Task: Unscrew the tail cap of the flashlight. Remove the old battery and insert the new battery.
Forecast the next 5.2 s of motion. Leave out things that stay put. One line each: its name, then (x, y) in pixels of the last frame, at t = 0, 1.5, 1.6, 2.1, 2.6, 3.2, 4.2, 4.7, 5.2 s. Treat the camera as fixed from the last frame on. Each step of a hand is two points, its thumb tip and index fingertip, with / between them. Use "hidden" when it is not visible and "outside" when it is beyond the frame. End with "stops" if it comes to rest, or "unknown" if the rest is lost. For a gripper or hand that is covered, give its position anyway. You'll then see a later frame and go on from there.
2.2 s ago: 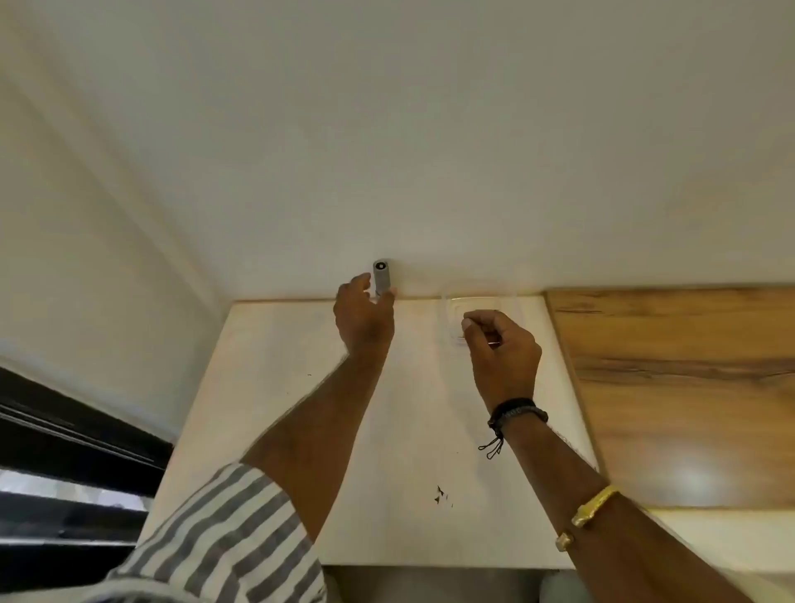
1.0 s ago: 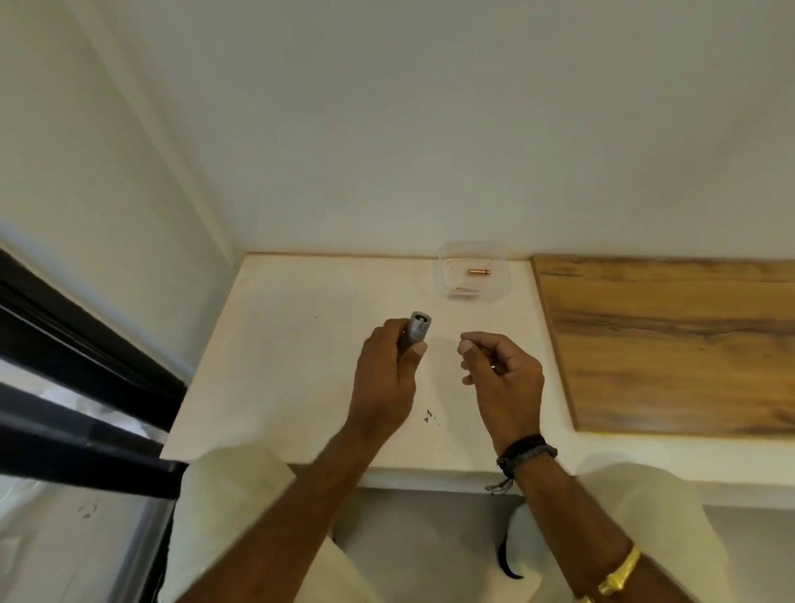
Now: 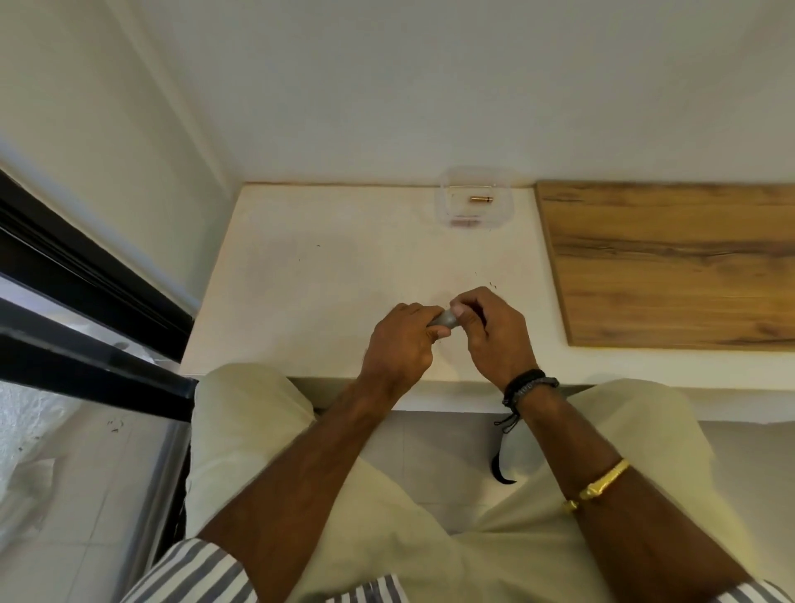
silver flashlight tail cap: (455, 317) (456, 321) (457, 319) (457, 321) (457, 321) (458, 324) (483, 304) (504, 296) (503, 298)
left hand: (442, 319)/(444, 315) (437, 328)/(436, 316) (436, 328)/(435, 315) (435, 328)/(435, 314) (435, 329)/(435, 315) (434, 329)/(433, 315) (429, 324)/(429, 312) stops
right hand: (459, 304)/(455, 306) (455, 321)/(455, 312) (456, 329)/(452, 311) (457, 328)/(454, 313) (457, 329)/(452, 315) (461, 332)/(453, 315) (481, 312)/(485, 291) (499, 300)/(507, 291) (482, 299)/(484, 290)

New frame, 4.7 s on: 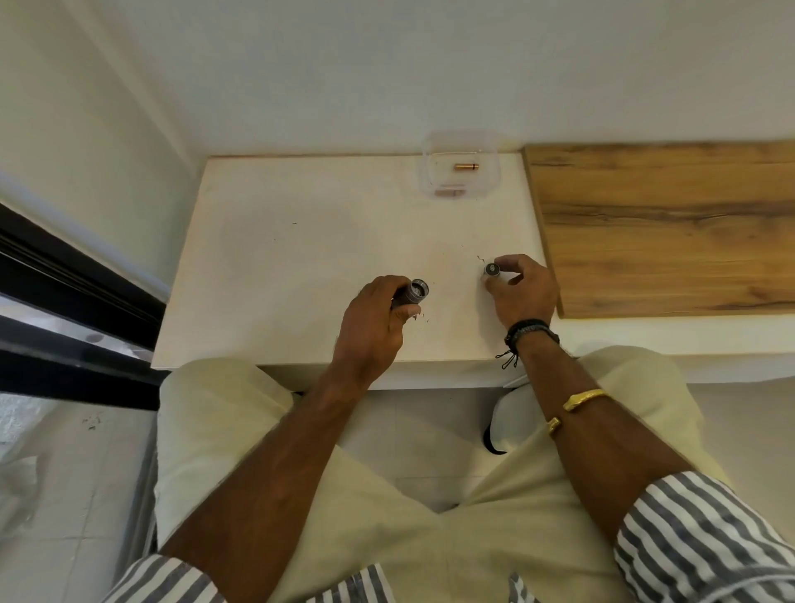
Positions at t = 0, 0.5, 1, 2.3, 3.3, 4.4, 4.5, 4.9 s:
silver flashlight body: (411, 293) (415, 290) (437, 293) (383, 274) stops
black battery holder: hidden hidden hidden (456, 278) (434, 305) (423, 309) stops
grey and orange battery: hidden hidden hidden (454, 276) (438, 307) hidden hidden (485, 279)
left hand: (411, 302)/(408, 288) (412, 299)/(412, 284) (414, 294)/(434, 281) (386, 282)/(382, 263) (426, 309)/(429, 288) (422, 307)/(420, 297) (424, 308)/(423, 299) (414, 304)/(424, 292)
right hand: (486, 273)/(495, 263) (468, 273)/(471, 264) (455, 297)/(444, 290) (473, 284)/(469, 279) (443, 302)/(442, 297) (434, 313)/(433, 305) (433, 319)/(434, 308) (488, 279)/(493, 266)

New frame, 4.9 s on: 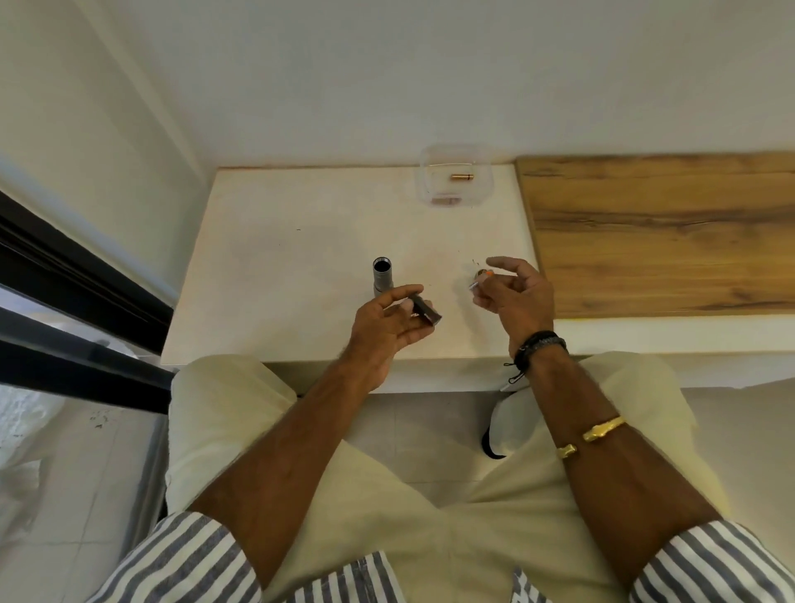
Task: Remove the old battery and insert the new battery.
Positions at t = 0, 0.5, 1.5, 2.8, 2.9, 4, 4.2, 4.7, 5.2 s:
grey and orange battery: (478, 280) (496, 275) stops
copper-colored battery: hidden (425, 312) (430, 313) (434, 318) (436, 319) (499, 277) stops
left hand: (411, 303)/(421, 293) (421, 310)/(429, 298) (423, 312)/(424, 293) (425, 316)/(422, 298) (423, 314)/(422, 299) (419, 311)/(429, 294) (419, 311)/(429, 295) (413, 309)/(420, 298) (412, 310)/(417, 301)
right hand: (481, 281)/(486, 268) (502, 279)/(505, 273) (431, 312)/(431, 309) (434, 306)/(436, 307) (436, 301)/(438, 303) (502, 281)/(506, 278) (500, 284)/(502, 282) (449, 302)/(443, 293) (430, 323)/(422, 315)

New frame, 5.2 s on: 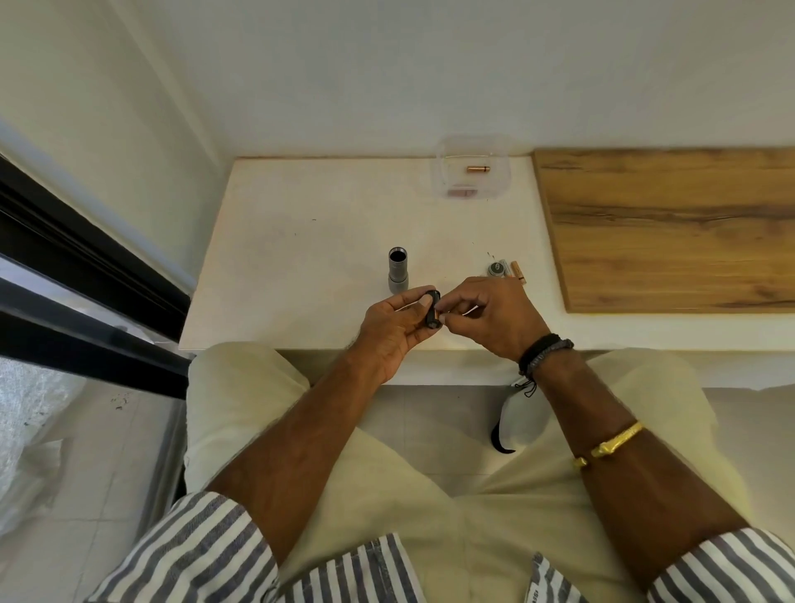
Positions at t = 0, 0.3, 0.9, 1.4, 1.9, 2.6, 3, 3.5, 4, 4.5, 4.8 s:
black battery holder: (432, 310) (435, 313) (435, 307) (444, 301) (443, 296) (449, 291) (449, 289) (452, 287) (450, 277) (454, 295) (450, 304)
black and copper battery: (437, 312) (440, 315) (440, 307) (469, 287) (530, 270) (526, 272) stops
shiny copper battery: (477, 169) (477, 169) (477, 169) (477, 169) (477, 169) (477, 169) (477, 169) (474, 191) (470, 219) (464, 295) (456, 305)
left hand: (428, 301)/(433, 292) (431, 304)/(434, 297) (430, 299)/(435, 290) (439, 295)/(441, 285) (436, 295)/(442, 284) (440, 287)/(446, 277) (440, 282)/(445, 275) (442, 281)/(449, 273) (442, 272)/(448, 264) (446, 288)/(450, 277) (442, 296)/(447, 286)
right hand: (446, 314)/(438, 305) (445, 316)/(439, 307) (446, 310)/(438, 307) (474, 299)/(475, 286) (528, 274)/(532, 267) (504, 220)/(499, 213) (483, 161)/(476, 157) (480, 160)/(470, 154) (471, 220)/(468, 214) (473, 308)/(469, 289) (470, 313)/(459, 300)

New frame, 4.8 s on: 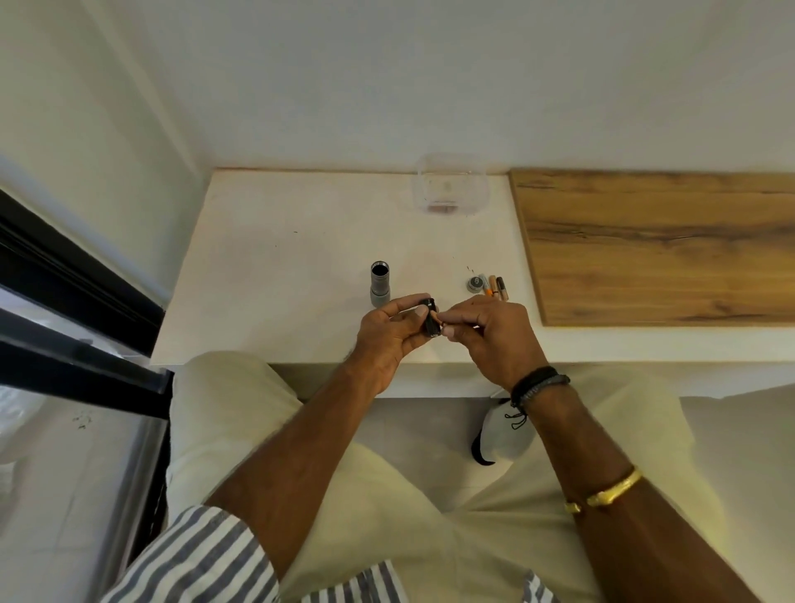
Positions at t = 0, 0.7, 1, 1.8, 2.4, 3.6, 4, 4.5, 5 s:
shiny copper battery: (442, 208) (442, 208) (442, 208) (442, 208) (443, 196) (449, 301) (444, 320) (439, 326) (432, 316)
right hand: (451, 327)/(440, 313) (436, 325)/(432, 318) (452, 283)/(452, 276) (455, 187)/(454, 186) (442, 190)/(448, 187) (461, 304)/(460, 289) (449, 307)/(453, 299) (445, 313)/(441, 305) (442, 316)/(435, 308)

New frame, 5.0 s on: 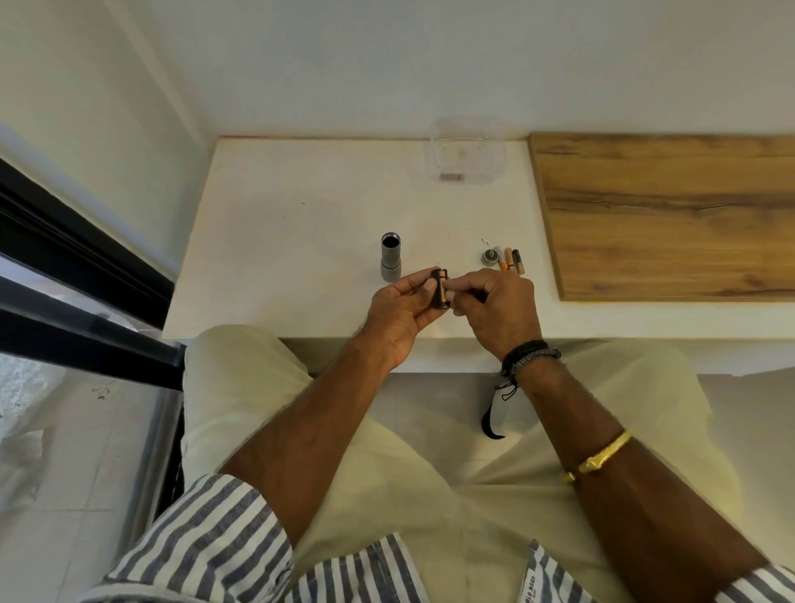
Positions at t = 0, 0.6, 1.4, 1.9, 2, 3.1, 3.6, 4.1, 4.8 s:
black battery holder: (440, 290) (439, 280) (442, 274) (440, 272) (440, 273) (447, 293) (447, 296) (448, 293) (452, 280)
shiny copper battery: (445, 290) (437, 281) (437, 275) (433, 273) hidden hidden hidden hidden hidden
shiny copper battery: (452, 177) (452, 177) (453, 158) (454, 144) (457, 154) (456, 295) (452, 301) (453, 292) (450, 279)
left hand: (433, 286)/(440, 274) (433, 278)/(439, 269) (431, 270)/(441, 264) (432, 271)/(440, 262) (431, 270)/(438, 258) (446, 292)/(451, 278) (446, 295)/(449, 281) (439, 292)/(450, 280) (395, 258)/(370, 243)
right hand: (455, 290)/(448, 282) (479, 187)/(476, 178) (457, 160)/(446, 167) (466, 149)/(454, 140) (466, 162)/(453, 149) (462, 281)/(467, 272) (459, 287)/(456, 277) (455, 289)/(452, 270) (452, 279)/(461, 265)

